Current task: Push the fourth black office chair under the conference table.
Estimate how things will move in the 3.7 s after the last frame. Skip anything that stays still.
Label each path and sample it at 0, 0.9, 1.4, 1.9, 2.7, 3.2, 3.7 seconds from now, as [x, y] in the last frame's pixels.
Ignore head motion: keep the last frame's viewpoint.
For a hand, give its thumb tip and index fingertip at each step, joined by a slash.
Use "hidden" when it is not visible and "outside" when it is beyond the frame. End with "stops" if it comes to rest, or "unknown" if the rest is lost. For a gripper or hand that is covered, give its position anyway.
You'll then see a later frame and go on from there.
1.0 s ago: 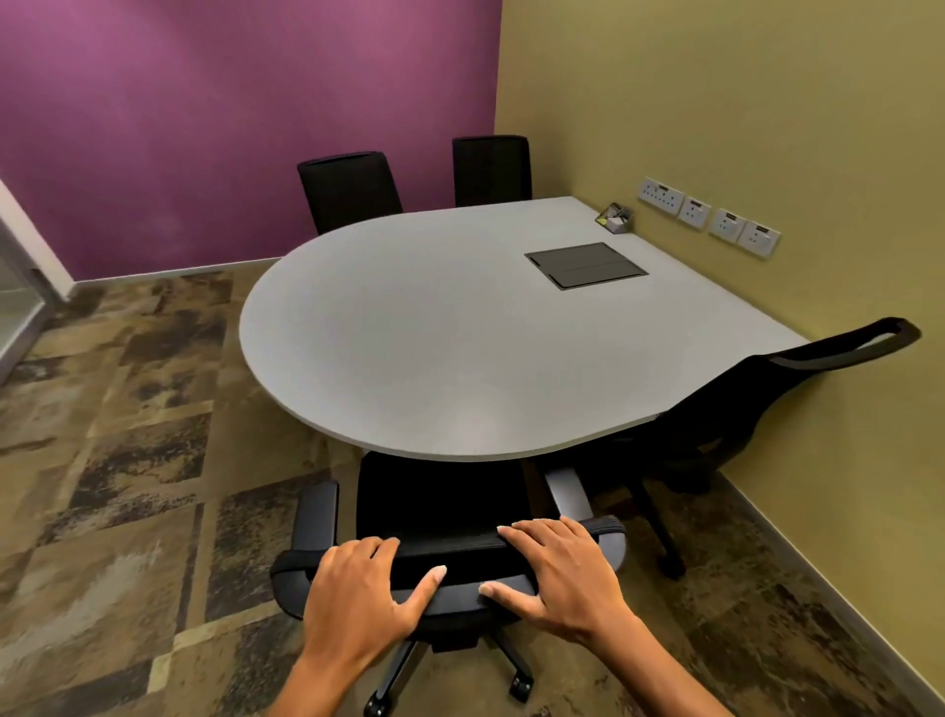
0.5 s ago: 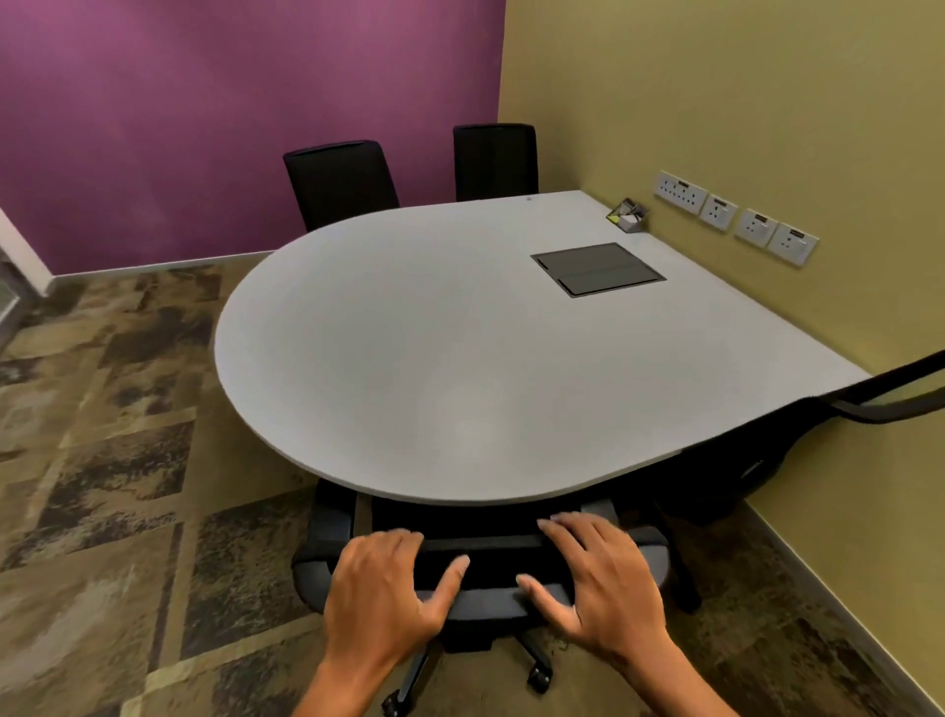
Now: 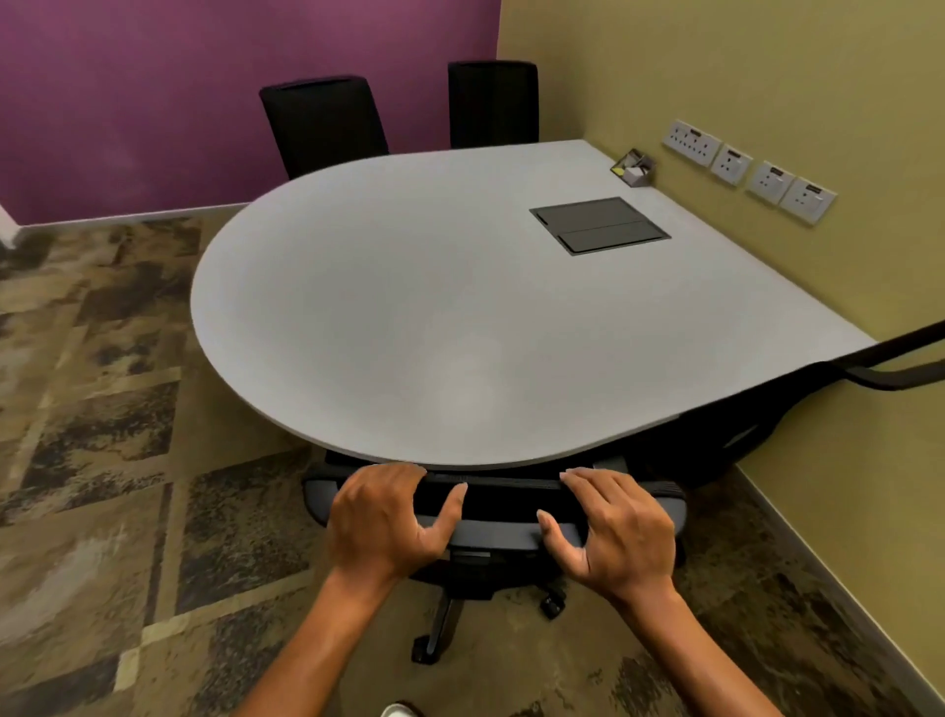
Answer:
black office chair: [493, 520] [514, 535] [565, 595] [583, 643] [542, 532] [522, 468] [524, 470]
left hand: [454, 482]/[418, 495] [478, 494]/[423, 513] [519, 578]/[468, 572] [518, 650]/[482, 637] [495, 514]/[455, 535] [484, 430]/[447, 461] [486, 428]/[441, 463]
right hand: [544, 501]/[568, 479] [573, 528]/[582, 505] [626, 610]/[631, 573] [652, 671]/[652, 605] [599, 523]/[603, 498] [571, 447]/[577, 435] [570, 443]/[575, 429]

